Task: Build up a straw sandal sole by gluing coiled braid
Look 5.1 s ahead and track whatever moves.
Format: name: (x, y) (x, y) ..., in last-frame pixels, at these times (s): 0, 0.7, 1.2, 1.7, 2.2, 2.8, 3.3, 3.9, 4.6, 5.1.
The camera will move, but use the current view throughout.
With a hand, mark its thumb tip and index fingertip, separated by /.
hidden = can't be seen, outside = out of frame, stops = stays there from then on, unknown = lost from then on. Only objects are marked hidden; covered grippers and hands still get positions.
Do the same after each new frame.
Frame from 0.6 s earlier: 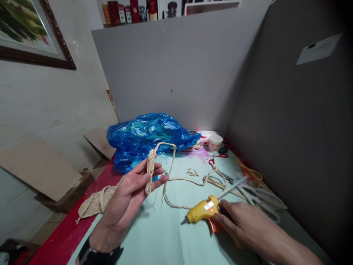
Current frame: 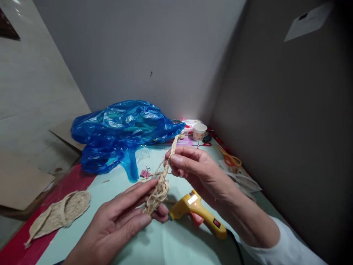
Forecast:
coiled straw sole with trailing braid: (157, 196) (147, 187) (142, 184) (142, 184) (137, 180) (137, 180) (135, 179) (138, 180) (136, 189) (155, 210)
left hand: (152, 207)/(155, 183) (147, 195)/(148, 172) (141, 191)/(144, 170) (140, 192)/(144, 171) (138, 187)/(141, 166) (135, 189)/(140, 166) (130, 185)/(140, 164) (139, 188)/(141, 167) (140, 183)/(144, 168) (155, 197)/(166, 191)
right hand: (168, 156)/(167, 161) (173, 167)/(169, 163) (174, 178)/(155, 183) (166, 191)/(150, 187) unknown

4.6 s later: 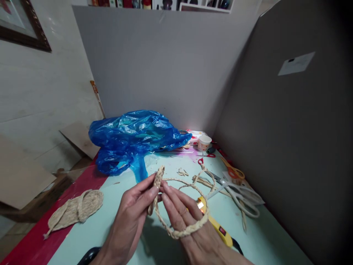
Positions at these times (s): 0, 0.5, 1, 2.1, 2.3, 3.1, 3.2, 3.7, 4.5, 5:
coiled straw sole with trailing braid: (156, 188) (175, 205) (179, 213) (172, 207) (172, 208) (168, 217) (167, 216) (169, 207) (173, 211) (171, 205)
left hand: (161, 182)/(161, 171) (173, 196)/(182, 192) (179, 201)/(186, 198) (173, 193)/(173, 193) (171, 188)/(169, 186) (167, 188)/(164, 193) (166, 187)/(164, 192) (167, 184)/(164, 185) (172, 191)/(174, 190) (174, 190)/(162, 189)
right hand: (179, 228)/(162, 200) (188, 184)/(178, 173) (176, 187)/(173, 189) (173, 186)/(176, 194) (171, 189)/(176, 198) (168, 193)/(173, 206) (170, 190)/(176, 204) (170, 191)/(174, 196) (171, 192)/(176, 195) (170, 186)/(174, 192)

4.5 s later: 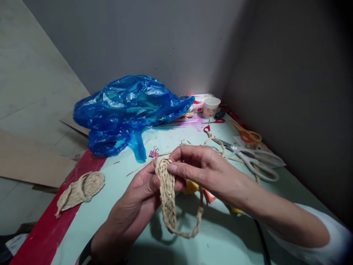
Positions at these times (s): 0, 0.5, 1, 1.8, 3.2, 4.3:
coiled straw sole with trailing braid: (167, 193) (166, 184) (162, 184) (168, 181) (163, 173) (175, 184)
left hand: (165, 170)/(171, 166) (168, 167)/(155, 167) (165, 168)/(163, 169) (164, 171)/(167, 175) (155, 161)/(162, 160) (178, 176)/(184, 182)
right hand: (161, 172)/(171, 173) (161, 164)/(170, 169) (162, 167)/(166, 160) (166, 167)/(165, 167) (172, 154)/(174, 158) (168, 164)/(175, 169)

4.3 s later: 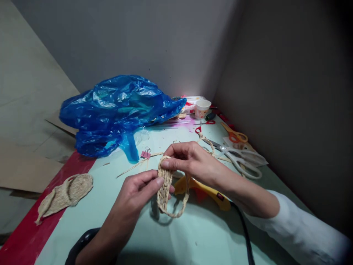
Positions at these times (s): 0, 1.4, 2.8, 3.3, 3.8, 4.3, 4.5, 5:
coiled straw sole with trailing braid: (164, 184) (133, 160) (145, 169) (145, 168) (147, 168) (145, 169) (144, 168) (151, 161)
left hand: (167, 176)/(174, 182) (126, 154)/(117, 143) (144, 165)/(140, 155) (140, 160)/(136, 146) (149, 166)/(143, 153) (149, 166)/(142, 155) (147, 166)/(140, 156) (139, 159)/(139, 152)
right hand: (157, 163)/(165, 169) (168, 176)/(166, 175) (156, 168)/(162, 182) (164, 169)/(157, 156) (168, 171)/(160, 162) (171, 169)/(165, 174) (172, 166)/(166, 173) (172, 169)/(161, 134)

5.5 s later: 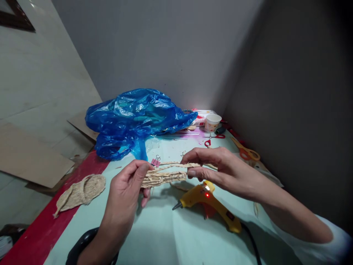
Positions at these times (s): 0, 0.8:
coiled straw sole with trailing braid: (162, 177) (173, 186)
left hand: (151, 161)/(153, 171) (161, 177)/(169, 172)
right hand: (187, 170)/(182, 169) (186, 158)/(178, 167)

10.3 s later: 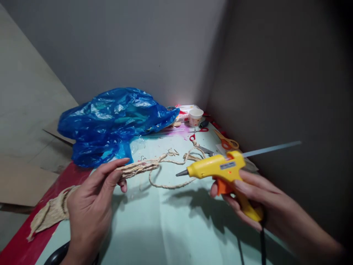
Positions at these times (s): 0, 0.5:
yellow hot glue gun: (226, 171) (180, 194)
coiled straw sole with trailing braid: (137, 169) (125, 160)
left hand: (121, 167)/(124, 159) (111, 160)/(117, 155)
right hand: (231, 177)/(216, 192) (177, 201)/(187, 213)

